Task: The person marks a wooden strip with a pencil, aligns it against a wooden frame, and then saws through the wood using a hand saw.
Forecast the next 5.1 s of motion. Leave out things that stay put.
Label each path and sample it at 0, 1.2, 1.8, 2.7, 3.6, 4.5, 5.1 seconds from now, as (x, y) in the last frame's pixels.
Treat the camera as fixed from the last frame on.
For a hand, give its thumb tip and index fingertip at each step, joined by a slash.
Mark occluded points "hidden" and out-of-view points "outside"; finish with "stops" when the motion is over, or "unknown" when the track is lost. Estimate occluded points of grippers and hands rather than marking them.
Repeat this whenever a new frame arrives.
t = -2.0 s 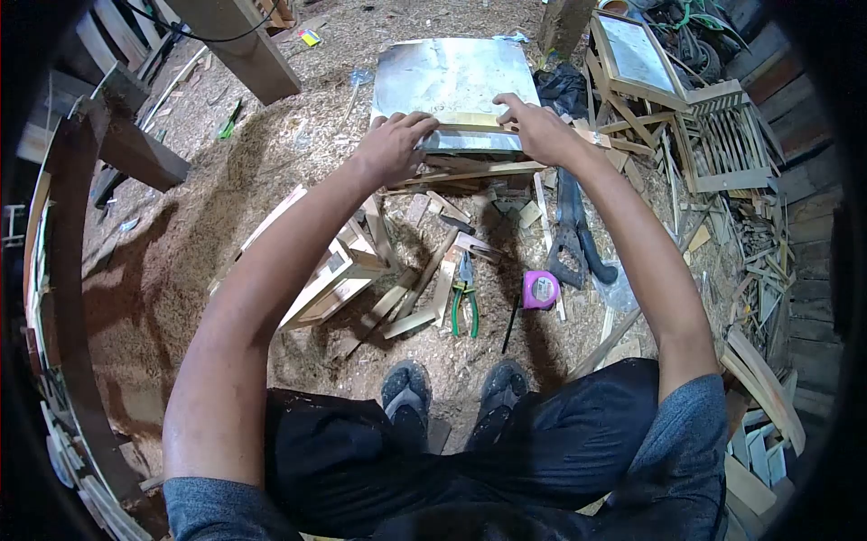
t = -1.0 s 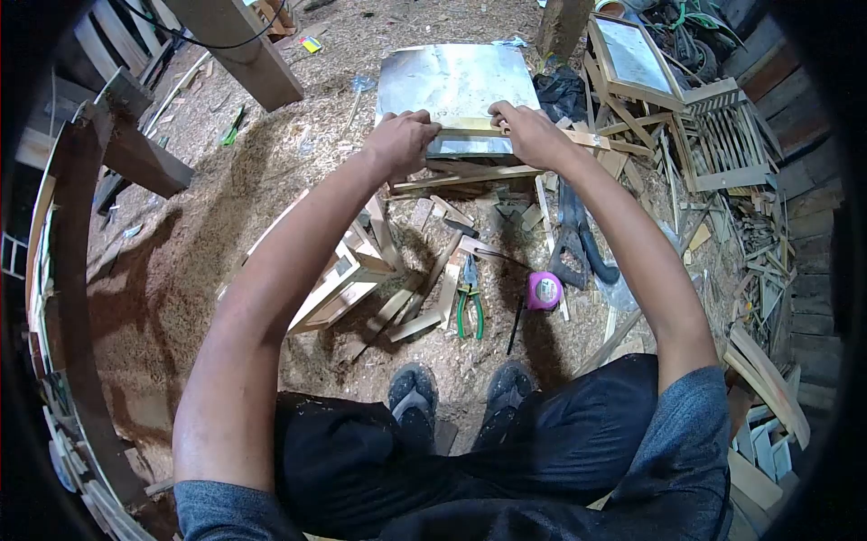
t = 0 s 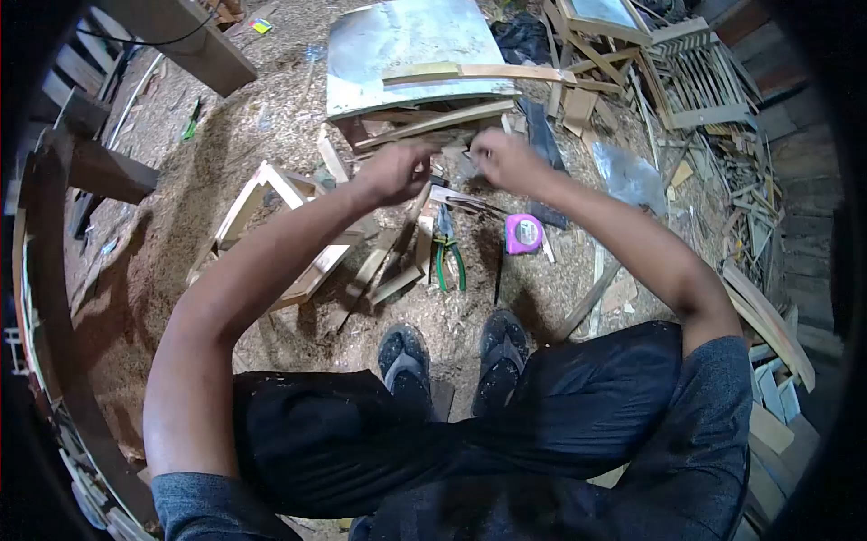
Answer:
short pale wooden block: (420, 72) (420, 72) (416, 71) (418, 73) (435, 72) stops
black pencil: (499, 277) hidden (473, 53) (472, 51) (467, 51) (448, 32) (486, 40)
left hand: (425, 171)/(441, 154) (383, 59)/(385, 47) (382, 72)/(379, 78) (386, 73)/(381, 78) (432, 80)/(432, 66) stops
right hand: (478, 156)/(477, 154) (491, 84)/(490, 86) (450, 65)/(469, 68) (453, 68)/(467, 70) (445, 73)/(469, 73) (463, 42)/(464, 52) (463, 64)/(472, 64)

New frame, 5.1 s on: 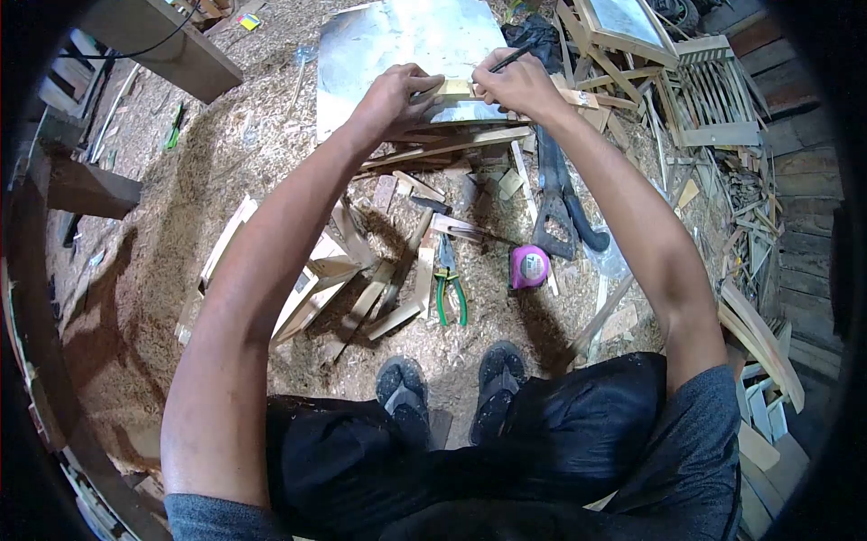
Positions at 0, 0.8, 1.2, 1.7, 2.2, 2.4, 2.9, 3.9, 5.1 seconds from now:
short pale wooden block: (448, 88) (447, 88) (447, 87) (447, 88) (446, 88) (447, 87) (447, 88) (458, 90) (430, 91)
black pencil: (508, 60) (500, 63) (499, 63) (498, 63) (496, 63) (497, 61) (524, 89) (517, 96) (552, 268)
left hand: (438, 98)/(442, 81) (439, 97)/(443, 77) (440, 96)/(443, 78) (439, 96)/(444, 78) (436, 96)/(442, 78) (438, 96)/(442, 76) (436, 99)/(443, 79) (438, 102)/(443, 77) (510, 245)/(516, 223)
right hand: (476, 82)/(485, 82) (472, 78)/(482, 87) (471, 79)/(481, 86) (472, 78)/(481, 84) (472, 76)/(479, 80) (473, 71)/(482, 74) (495, 80)/(491, 64) (513, 94)/(490, 71) (557, 253)/(557, 236)

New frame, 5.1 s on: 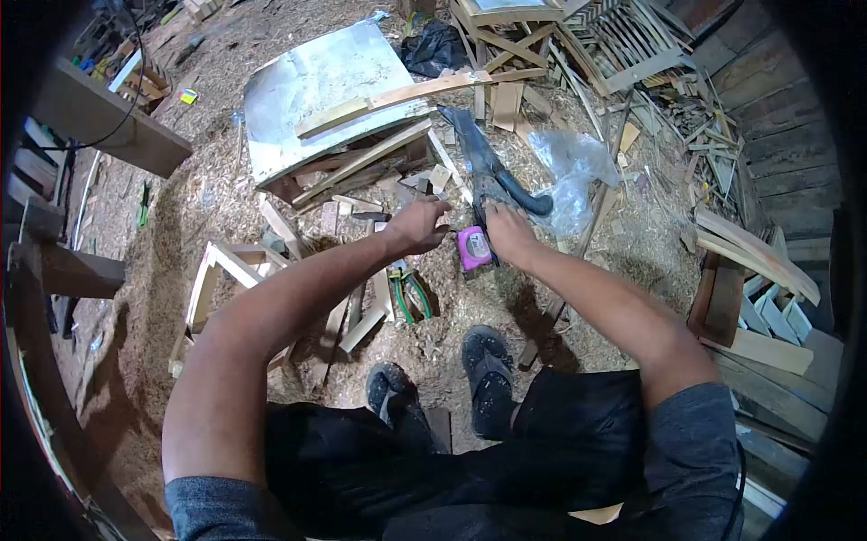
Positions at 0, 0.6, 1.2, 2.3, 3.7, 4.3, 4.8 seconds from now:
black pencil: (488, 237) (436, 246) stops
hand saw: (481, 176) (482, 162) (480, 99) (324, 70) (323, 80) stops
left hand: (446, 229)/(447, 208) (412, 197)/(411, 180) (296, 108)/(292, 110) (294, 139)/(293, 127) (298, 127)/(298, 130) (297, 124)/(296, 128) (329, 121)/(329, 107)
right hand: (497, 225)/(494, 211) (482, 195)/(490, 188) (445, 142)/(466, 170) (365, 105)/(356, 96) (358, 114)/(355, 98) (365, 112)/(358, 100) (372, 109)/(354, 99)

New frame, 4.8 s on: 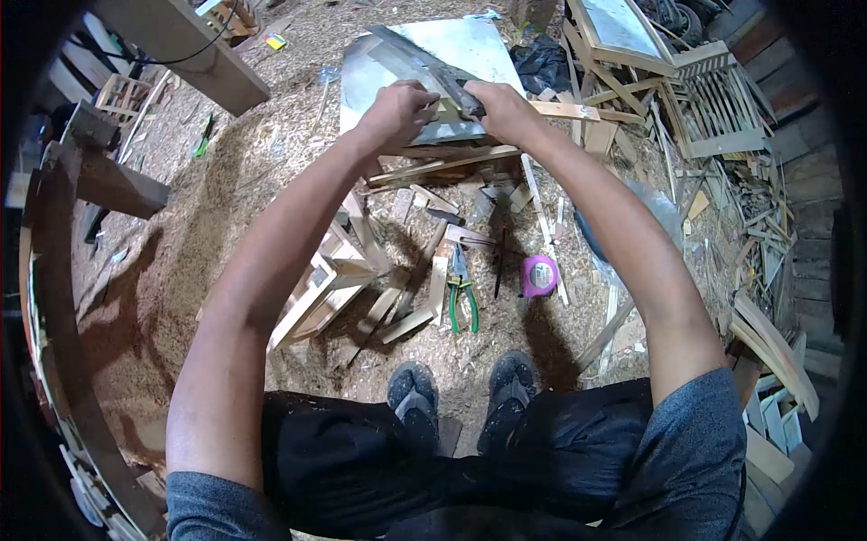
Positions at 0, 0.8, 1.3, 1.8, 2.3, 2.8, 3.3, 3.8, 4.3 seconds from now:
short pale wooden block: (444, 108) (446, 105) (446, 107) (457, 107) (464, 104) stops
long wooden strip: (507, 110) (507, 107) (505, 107) (508, 96) (522, 90) (515, 88) stops
hand saw: (433, 69) (457, 61) (443, 65) (441, 61) (502, 104) (486, 112) (483, 115) (484, 110) (489, 131)
left hand: (436, 112)/(438, 97) (432, 113)/(438, 99) (449, 117)/(449, 101) (455, 110)/(453, 97) stops
right hand: (483, 113)/(467, 97) (471, 105)/(476, 85) (473, 107)/(472, 89) (485, 107)/(478, 91) (503, 150)/(501, 179) (492, 159)/(489, 181) (489, 164)/(483, 184) (490, 158)/(482, 174) (497, 181)/(492, 202)

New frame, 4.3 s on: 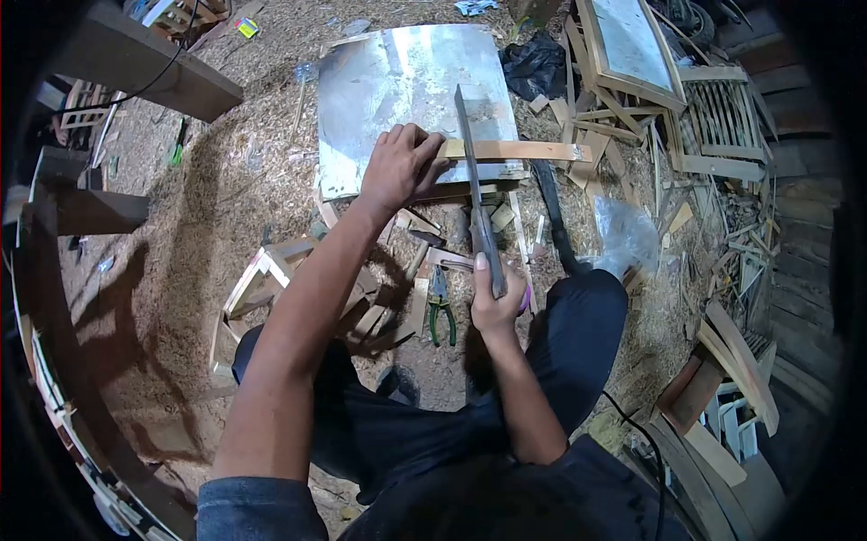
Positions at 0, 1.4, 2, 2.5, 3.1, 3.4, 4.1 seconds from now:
short pale wooden block: (451, 149) (450, 148) (451, 147) (450, 148) (439, 142) (455, 156) (449, 169)
long wooden strip: (501, 150) (501, 149) (501, 148) (496, 153) (496, 161) (498, 235) (495, 211)
hand saw: (475, 192) (471, 172) (473, 192) (526, 98) (493, 99) (470, 129) (471, 163)
left hand: (445, 161)/(442, 138) (444, 159)/(442, 136) (443, 158)/(440, 138) (439, 155)/(438, 135) (435, 153)/(424, 134) (452, 168)/(441, 147) (440, 178)/(428, 157)
right hand: (478, 254)/(472, 265) (476, 234)/(469, 244) (478, 253)/(470, 262) (507, 142)/(523, 150) (519, 166)/(517, 157) (529, 176)/(522, 167) (504, 223)/(525, 211)

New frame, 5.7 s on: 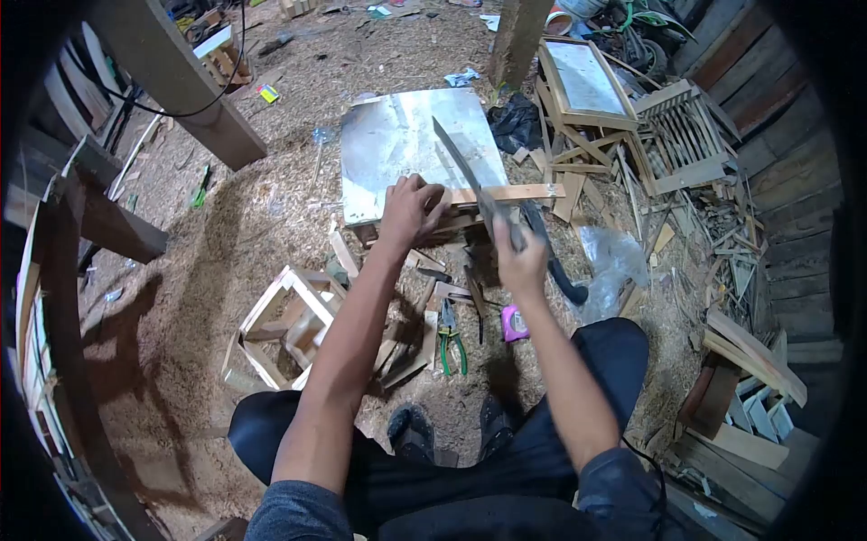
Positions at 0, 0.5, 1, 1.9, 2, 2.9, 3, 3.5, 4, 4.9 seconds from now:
hand saw: (477, 188) (467, 216) (468, 228) (463, 220) (463, 219) (466, 229) (465, 228) (465, 217) (467, 228) (471, 232)
right hand: (496, 220)/(499, 235) (484, 262)/(480, 282) (479, 280)/(475, 297) (477, 265)/(473, 288) (476, 267)/(470, 290) (478, 278)/(473, 299) (480, 278)/(475, 299) (482, 258)/(475, 283) (482, 277)/(476, 301) (491, 283)/(487, 311)

